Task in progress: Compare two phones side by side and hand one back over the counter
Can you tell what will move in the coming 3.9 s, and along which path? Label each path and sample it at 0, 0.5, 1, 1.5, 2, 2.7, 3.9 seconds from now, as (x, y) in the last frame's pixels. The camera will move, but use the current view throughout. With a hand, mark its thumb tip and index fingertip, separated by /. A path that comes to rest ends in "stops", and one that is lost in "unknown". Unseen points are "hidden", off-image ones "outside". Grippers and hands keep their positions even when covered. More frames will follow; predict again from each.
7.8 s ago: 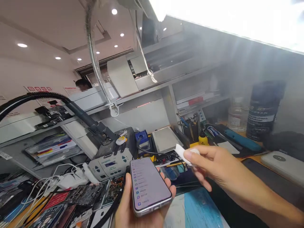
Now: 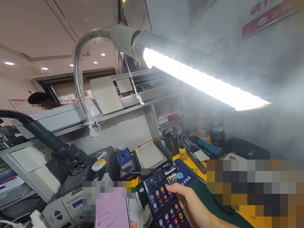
black smartphone: (165, 203) (166, 204) (166, 210) (160, 207) (157, 211) (159, 211) (159, 213)
right hand: (167, 184)/(158, 191) (165, 183)/(153, 196) (164, 184)/(155, 187) (165, 181)/(150, 197) (167, 205)/(146, 198) (170, 215)/(149, 200) (174, 216)/(148, 202)

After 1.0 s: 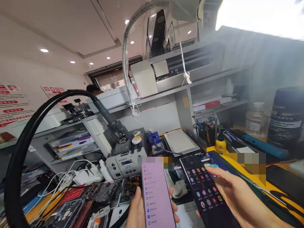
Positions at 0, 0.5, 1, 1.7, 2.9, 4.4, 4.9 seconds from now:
black smartphone: (205, 191) (200, 186) (195, 188) (198, 189) (198, 191) hidden hidden
right hand: (204, 168)/(191, 168) (204, 167)/(189, 175) (208, 187)/(182, 175) (212, 196)/(186, 178) (216, 198)/(185, 179) unknown

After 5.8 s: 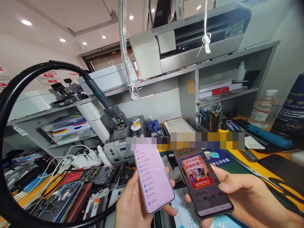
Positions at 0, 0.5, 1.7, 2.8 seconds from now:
silver-edged phone with pale purple screen: (153, 176) (149, 177) (141, 175) (143, 179)
left hand: (139, 169)/(150, 162) (134, 173)/(151, 162) (120, 172)/(149, 162) (122, 174)/(150, 163)
right hand: (220, 187)/(186, 169) (222, 185)/(189, 163) (221, 187)/(186, 167) (221, 186)/(187, 169)

